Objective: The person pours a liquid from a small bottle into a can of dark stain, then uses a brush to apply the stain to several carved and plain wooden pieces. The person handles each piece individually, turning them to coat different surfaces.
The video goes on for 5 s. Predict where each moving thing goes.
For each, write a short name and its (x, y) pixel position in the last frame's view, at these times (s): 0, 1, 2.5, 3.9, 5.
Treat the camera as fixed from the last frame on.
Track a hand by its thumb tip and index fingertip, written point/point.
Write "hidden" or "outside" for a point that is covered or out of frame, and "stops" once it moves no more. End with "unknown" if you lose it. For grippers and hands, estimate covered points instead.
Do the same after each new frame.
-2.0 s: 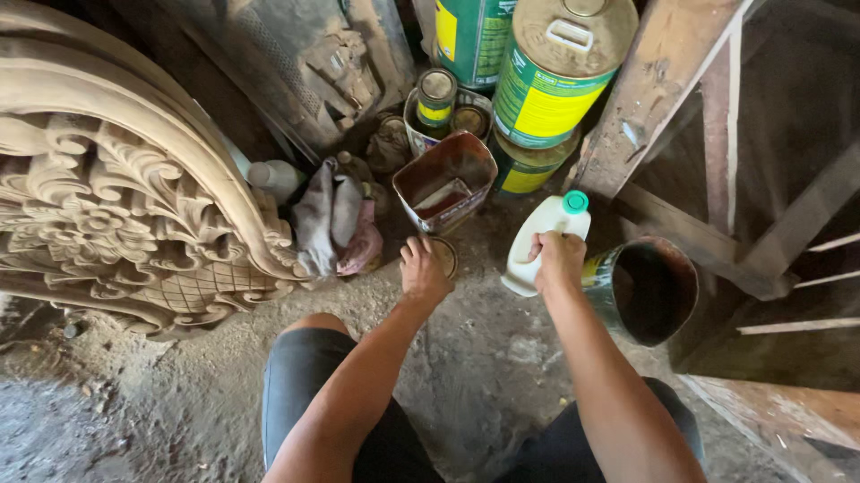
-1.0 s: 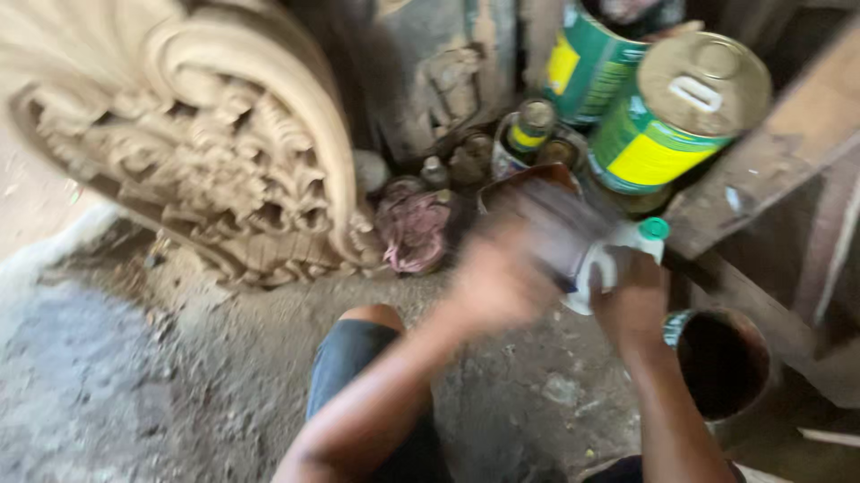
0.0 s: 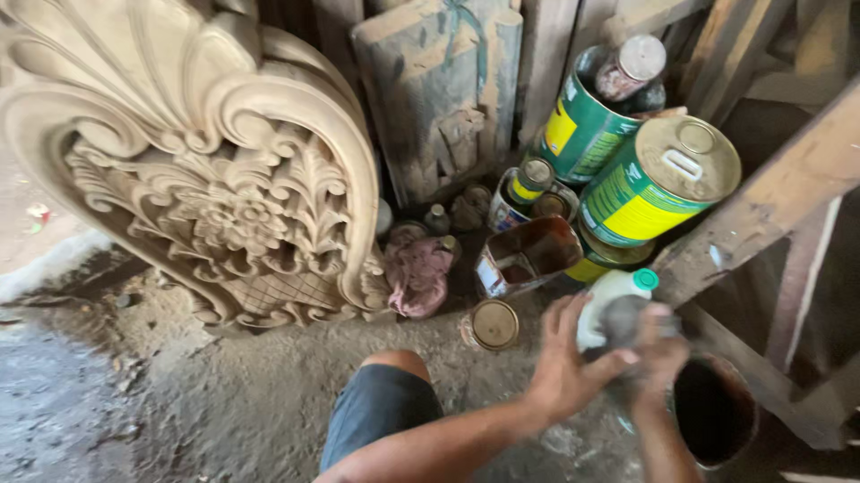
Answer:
small white plastic bottle: (383, 217) (383, 217) hidden (604, 415) (585, 449)
open green and yellow stain can: (707, 409) (707, 409) (707, 409) (707, 409) (719, 396)
grey rag: (629, 335) (365, 42) hidden hidden hidden
left hand: (631, 359)/(581, 293) (456, 76)/(428, 37) (400, 210)/(387, 199) (586, 416)/(585, 394) (657, 413)/(663, 358)
right hand: (653, 316)/(646, 302) (594, 359)/(609, 325) (514, 409)/(516, 383) (651, 394)/(652, 394) outside

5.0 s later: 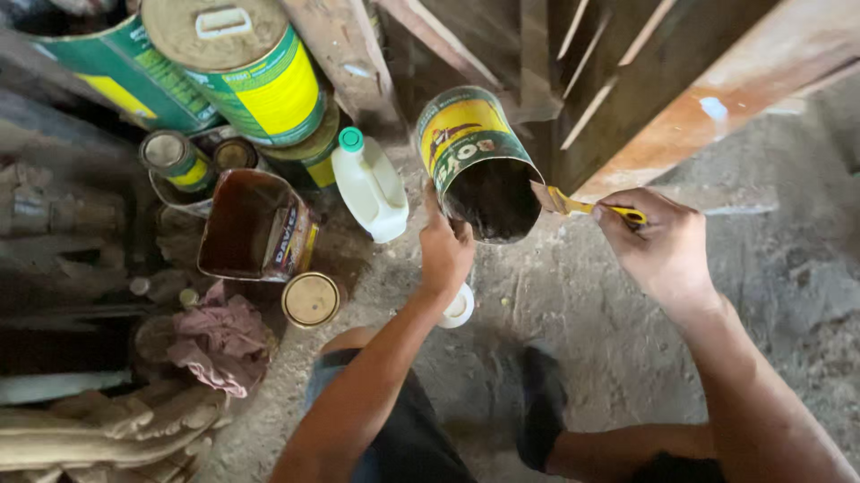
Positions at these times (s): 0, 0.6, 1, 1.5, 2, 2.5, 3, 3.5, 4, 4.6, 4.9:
small white plastic bottle: (457, 306) (457, 306) (457, 306) (457, 306) (457, 306) (460, 299) (464, 296) (466, 299) (496, 297) (542, 282) (546, 284)
dusty bottle cap: (456, 306) (456, 306) (456, 306) (456, 306) hidden hidden hidden hidden (466, 280) (505, 267) (508, 271)
open green and yellow stain can: (478, 168) (496, 215) stops
yellow-handled paintbrush: (580, 205) (560, 219) (538, 199) (432, 252) (385, 213) (647, 223) (622, 201) (629, 208) stops
left hand: (462, 226)/(425, 186) (502, 245)/(496, 235) (473, 286)/(449, 275) (281, 260)/(266, 252) (322, 254)/(309, 243) (456, 326)/(452, 285) (449, 315)/(455, 288) (454, 307)/(451, 281) (502, 299)/(479, 261) (526, 297)/(510, 247) (529, 298)/(533, 251)
right hand: (601, 210)/(608, 203) (580, 219)/(581, 213) (572, 204)/(565, 202) (462, 294)/(456, 290) (383, 263)/(388, 255) (660, 268)/(664, 256) (617, 222)/(618, 219) (535, 315)/(524, 259) (467, 326)/(491, 262) (527, 307)/(552, 247) (535, 307)/(551, 250)

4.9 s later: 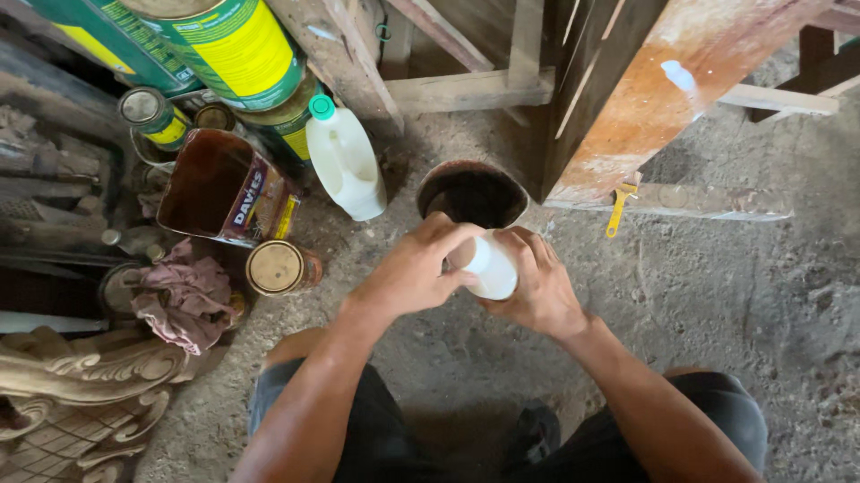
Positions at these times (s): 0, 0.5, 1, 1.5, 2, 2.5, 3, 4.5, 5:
small white plastic bottle: (492, 268) (485, 258) (482, 249) (495, 240) (522, 229) (536, 230) (537, 231) (456, 248) (444, 257)
dusty bottle cap: (461, 254) (460, 236) (460, 225) (433, 203) (423, 201) (419, 203) (417, 203) (439, 218) (433, 238)
left hand: (474, 282)/(481, 232) (476, 263)/(460, 222) (486, 260)/(455, 187) (452, 205)/(419, 213) (443, 201)/(406, 202) (438, 205)/(403, 201) (437, 205)/(400, 200) (448, 222)/(435, 215) (430, 224)/(406, 232)
right hand: (487, 295)/(501, 232) (479, 282)/(494, 223) (479, 272)/(497, 214) (492, 262)/(512, 207) (514, 245)/(524, 191) (521, 247)/(527, 186) (522, 252)/(529, 187) (456, 268)/(479, 210) (445, 275)/(462, 219)

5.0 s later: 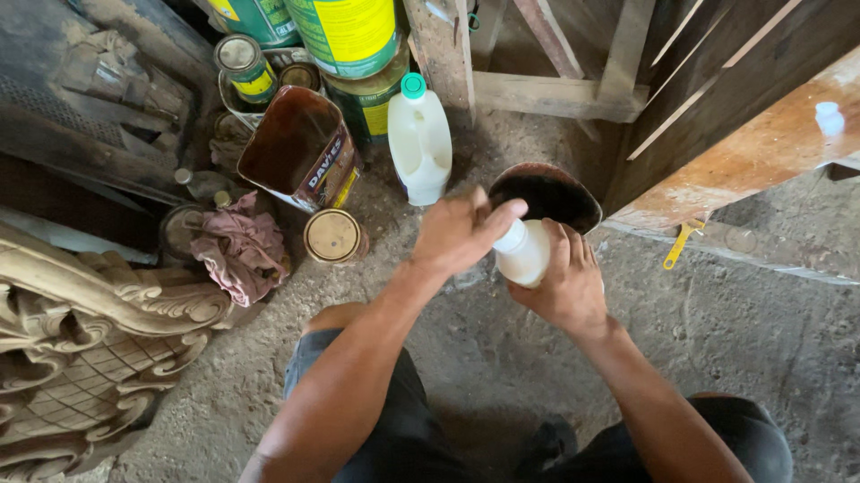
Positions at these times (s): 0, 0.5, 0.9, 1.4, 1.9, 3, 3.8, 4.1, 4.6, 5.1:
small white plastic bottle: (527, 255) (521, 255) (511, 259) (475, 273) (424, 265) hidden (127, 235) stops
dusty bottle cap: (508, 233) (498, 230) (491, 231) (462, 244) (412, 236) hidden (93, 243) hidden hidden hidden
open green and yellow stain can: (547, 199) (547, 199) (547, 199) (547, 199) (547, 199) (547, 199) (518, 213) (513, 219) (695, 361) outside
yellow-handled paintbrush: (681, 243) (681, 243) (681, 243) (681, 243) (681, 243) (681, 243) (681, 243) (673, 233) outside hidden
left hand: (515, 219)/(483, 223) (510, 236)/(483, 230) (504, 241)/(464, 241) (466, 270)/(435, 217) (427, 256)/(391, 238) (147, 161)/(141, 170) (483, 205)/(455, 207) (470, 230)/(460, 220) (628, 341)/(605, 302) outside
right hand: (512, 273)/(551, 220) (510, 277)/(545, 222) (497, 276)/(531, 221) (471, 305)/(498, 226) (431, 295)/(455, 210) (452, 289)/(461, 237) (720, 255)/(731, 262) (647, 259)/(643, 261) outside unknown

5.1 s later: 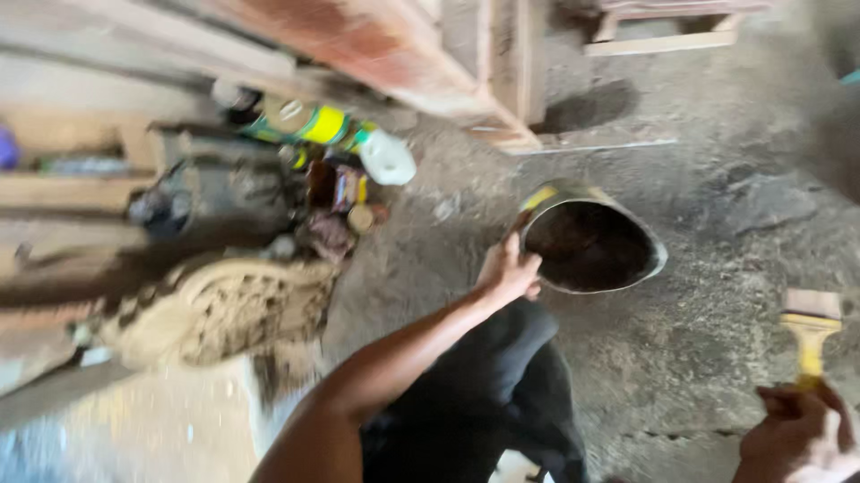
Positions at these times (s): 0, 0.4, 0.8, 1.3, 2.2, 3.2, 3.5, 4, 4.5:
open green and yellow stain can: (589, 241) (606, 152) (759, 52) outside outside outside outside outside outside
yellow-handled paintbrush: (810, 338) (837, 162) outside outside outside outside outside outside outside
left hand: (531, 254)/(523, 218) (553, 209)/(531, 164) (654, 142)/(611, 97) outside/(789, 27) outside outside outside outside outside
right hand: (793, 401)/(790, 393) outside outside outside outside outside outside outside outside

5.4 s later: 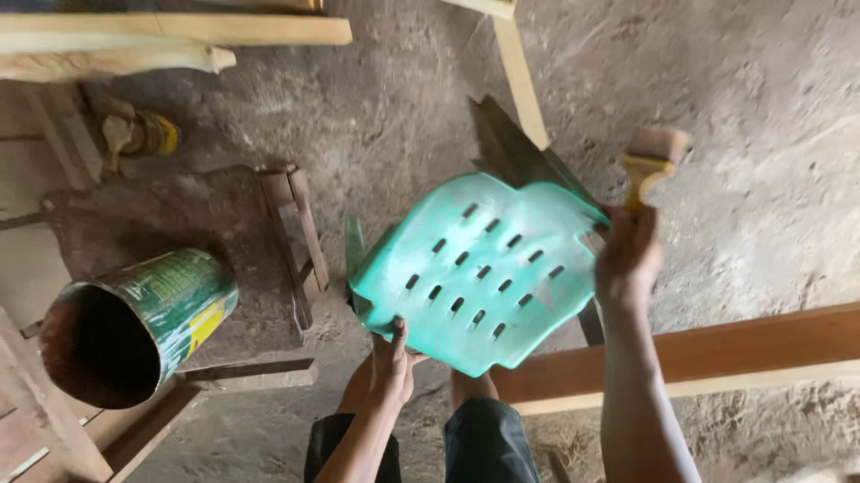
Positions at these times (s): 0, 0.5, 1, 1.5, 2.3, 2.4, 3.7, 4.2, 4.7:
open green and yellow stain can: (137, 326) (137, 326) (137, 326) (137, 326) (137, 326) (137, 326) (315, 139) (300, 121) (300, 121)
yellow-handled paintbrush: (646, 168) (716, 125) (281, 167) (90, 119) (89, 150) (83, 133) (198, 40) (192, 29) (171, 10)
turquoise plastic chair: (477, 272) (559, 184) (459, 124) stops
carved wooden piece: (107, 62) (107, 62) (107, 62) (107, 62) (107, 62) (107, 62) (107, 62) (107, 62) (91, 79)
left hand: (403, 320)/(383, 299) (484, 174)/(453, 160) (394, 329)/(381, 313) (332, 244)/(314, 240) (292, 238)/(280, 239) (228, 340)/(233, 323) (333, 158)/(320, 172) (145, 92)/(147, 106) (76, 67)/(83, 83)
right hand: (624, 209)/(617, 214) (690, 155)/(685, 158) (313, 235)/(302, 218) (129, 131)/(130, 130) (102, 134)/(88, 131) (89, 116)/(76, 111) (192, 29)/(185, 27) (186, 14)/(179, 7) (177, 5)/outside

